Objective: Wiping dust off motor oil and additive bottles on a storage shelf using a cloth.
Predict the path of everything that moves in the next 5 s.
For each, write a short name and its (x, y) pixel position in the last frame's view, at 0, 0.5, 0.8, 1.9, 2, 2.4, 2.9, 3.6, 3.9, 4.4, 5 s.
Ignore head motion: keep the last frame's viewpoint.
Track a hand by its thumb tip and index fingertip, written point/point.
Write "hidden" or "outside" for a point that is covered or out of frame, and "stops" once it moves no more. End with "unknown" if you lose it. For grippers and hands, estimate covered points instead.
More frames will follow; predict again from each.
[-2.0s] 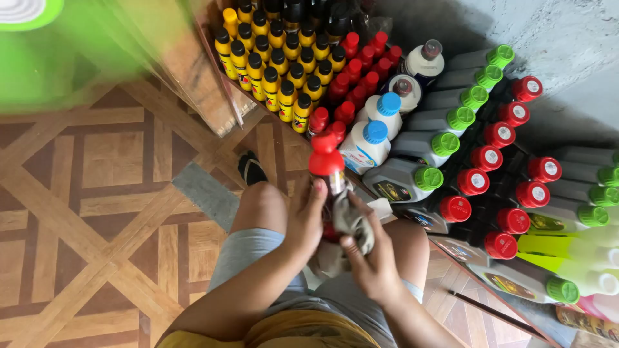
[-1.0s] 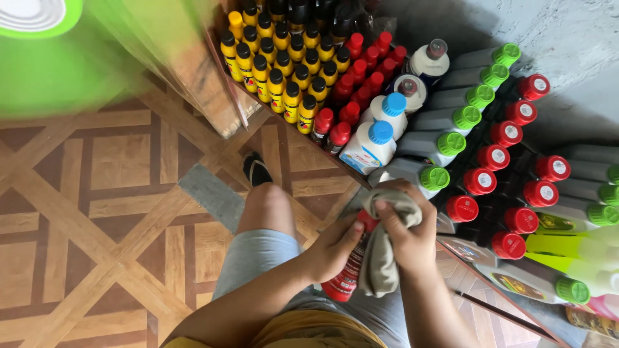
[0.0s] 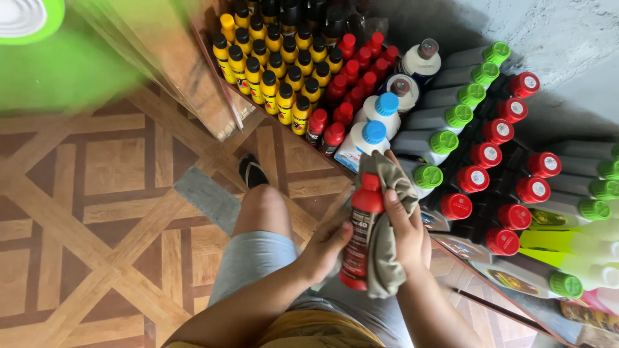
grey-beige cloth: (389, 227) (367, 224) (397, 214) (399, 210) (403, 212) (358, 221) (375, 204) (358, 212) (392, 191) (409, 196) (367, 221)
red additive bottle with printed label: (362, 232) (346, 229) (367, 233) (362, 232) (363, 235) (357, 193) (356, 200) (351, 189) (361, 240) (367, 219) (347, 211)
left hand: (347, 224)/(367, 210) (340, 213)/(353, 190) (358, 226)/(368, 216) (347, 215)/(367, 208) (349, 217)/(376, 215) (340, 200)/(348, 176) (347, 206)/(350, 185) (336, 197)/(349, 183) (360, 236)/(368, 228) (360, 233)/(362, 201) (364, 228)/(332, 188)
right hand: (388, 192)/(392, 156) (356, 214)/(376, 174) (384, 201)/(390, 178) (377, 212)/(409, 173) (399, 204)/(417, 180) (352, 237)/(378, 194) (363, 216)/(386, 177) (359, 236)/(374, 193) (388, 197)/(405, 166) (400, 206)/(388, 181) (376, 219)/(358, 200)

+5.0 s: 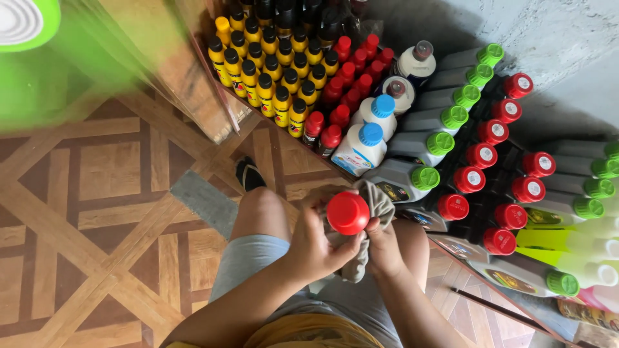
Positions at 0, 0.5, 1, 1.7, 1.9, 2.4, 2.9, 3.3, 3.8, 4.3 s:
grey-beige cloth: (368, 224) (361, 221) (340, 240) (334, 240) (333, 240) (332, 240) (341, 215) (344, 214) (363, 218) (376, 200)
red additive bottle with printed label: (347, 215) (338, 176) (325, 95) (334, 103) (334, 103) (332, 105) (328, 110) stops
red additive bottle with printed label: (339, 117) (339, 117) (339, 117) (339, 117) (339, 117) (347, 115) (287, 174) (296, 230) (330, 260) (309, 246)
left hand: (364, 232)/(333, 192) (352, 192)/(336, 154) (334, 107)/(326, 73) (336, 108)/(338, 105) (335, 110)/(339, 105) (350, 112)/(347, 100) (266, 131)/(263, 128) (332, 209)/(322, 197) (353, 226)/(352, 215) (342, 218)/(339, 192)
right hand: (376, 222)/(358, 203) (362, 209)/(362, 198) (332, 227)/(330, 220) (326, 230)/(325, 224) (325, 231)/(324, 226) (340, 224)/(331, 220) (357, 204)/(355, 189) (360, 199)/(357, 172) (390, 211)/(348, 191) (392, 201)/(391, 186)

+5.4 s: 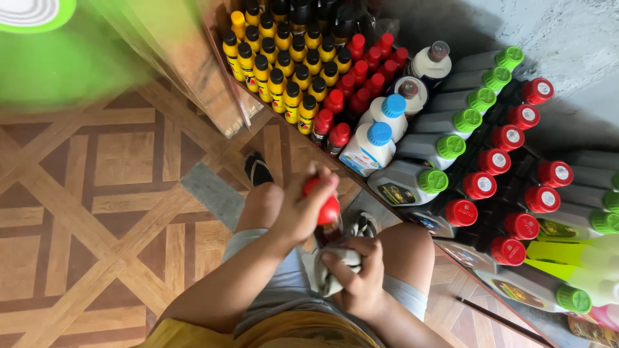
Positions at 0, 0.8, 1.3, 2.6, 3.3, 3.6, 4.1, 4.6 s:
grey-beige cloth: (335, 268) (361, 228) (356, 247) (360, 221) (372, 221) (339, 263) (393, 183) (374, 216)
red additive bottle with printed label: (326, 215) (340, 265) (327, 231) (344, 203) (343, 195) (324, 187) (357, 235) (353, 214)
left hand: (331, 179)/(326, 181) (338, 203)/(339, 204) (290, 173)/(315, 177) (329, 191)/(344, 170) (318, 184)/(334, 159) (306, 171)/(311, 147) (356, 211)/(364, 181) (342, 194)/(353, 171)
right hand: (325, 271)/(328, 253) (346, 242)/(346, 229) (334, 274)/(349, 222) (346, 237)/(341, 226) (337, 265)/(374, 219) (347, 246)/(361, 225) (378, 201)/(382, 178) (360, 229)/(361, 214)

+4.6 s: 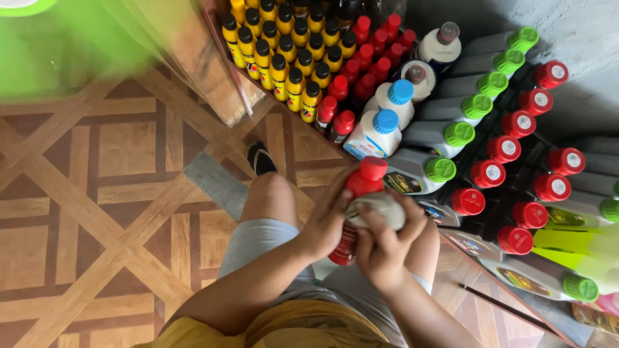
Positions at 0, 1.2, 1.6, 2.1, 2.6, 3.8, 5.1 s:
grey-beige cloth: (377, 210) (408, 199) (398, 202) (423, 214) (379, 216) (349, 238) (364, 230)
red additive bottle with printed label: (356, 208) (373, 218) (376, 252) (379, 214) (371, 195) (343, 185) (371, 186)
left hand: (345, 188)/(356, 165) (363, 243)/(357, 215) (372, 293)/(379, 278) (373, 258)/(375, 186) (360, 236)/(351, 169) (346, 203)/(338, 163) (382, 210)/(372, 174)
right hand: (363, 223)/(364, 208) (393, 204)/(393, 189) (404, 247)/(394, 203) (402, 228)/(413, 203) (362, 230)/(355, 217) (354, 225)/(358, 193) (394, 188)/(376, 182)

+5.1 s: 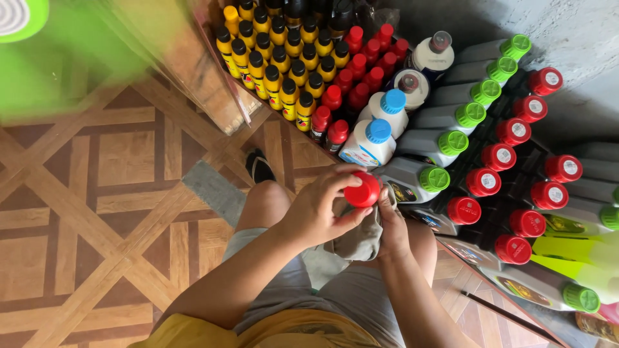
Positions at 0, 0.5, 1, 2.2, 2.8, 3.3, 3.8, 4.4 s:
grey-beige cloth: (360, 235) (350, 246) (342, 240) (343, 230) (342, 234) (344, 203) (341, 213) (342, 215)
red additive bottle with printed label: (360, 192) (361, 186) (350, 95) (348, 113) stops
red additive bottle with black label: (343, 80) (343, 80) hidden (351, 73) (351, 51) (332, 256) (323, 238) (327, 233)
left hand: (372, 215)/(359, 180) (369, 206)/(368, 169) (356, 109)/(355, 74) (351, 92)/(351, 76) (345, 56)/(339, 19) (330, 216)/(338, 203) (322, 191)/(329, 179) (319, 181)/(332, 175)
right hand: (388, 192)/(370, 186) (375, 201)/(359, 197) (347, 207)/(338, 208) (344, 203)/(341, 201) (350, 213)/(351, 206) (337, 215)/(342, 175) (321, 237)/(336, 195) (330, 236)/(327, 203)

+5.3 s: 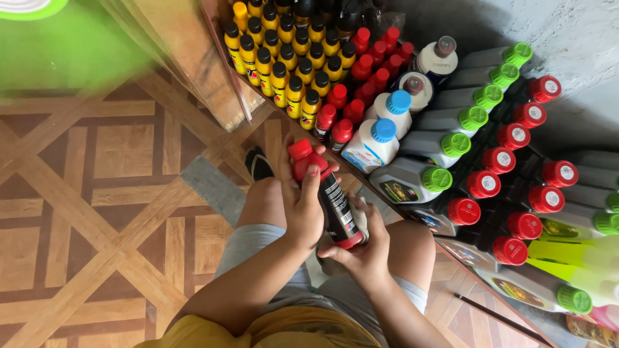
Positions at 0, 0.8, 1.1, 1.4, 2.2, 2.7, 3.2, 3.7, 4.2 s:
grey-beige cloth: (356, 224) (337, 249) (340, 272) (338, 265) (386, 188) (367, 190) (388, 197) (386, 189) (382, 223)
red additive bottle with black label: (327, 195) (323, 198) (318, 180) (340, 204) (356, 223) (352, 226) (373, 245) (377, 212) (378, 264)
left hand: (313, 166)/(295, 138) (293, 163)/(304, 143) (326, 172)/(305, 135) (357, 203)/(333, 168) (343, 211)/(362, 177) (347, 216)/(354, 182) (369, 239)/(382, 255) (354, 226)/(345, 201) (351, 297)/(357, 309)
right hand: (321, 254)/(355, 201) (354, 229)/(347, 195) (374, 222)/(321, 223) (377, 207)/(340, 199) (378, 202)/(390, 173) (357, 204)/(357, 174) (398, 219)/(388, 185) (361, 213)/(395, 186) (407, 266)/(381, 211)

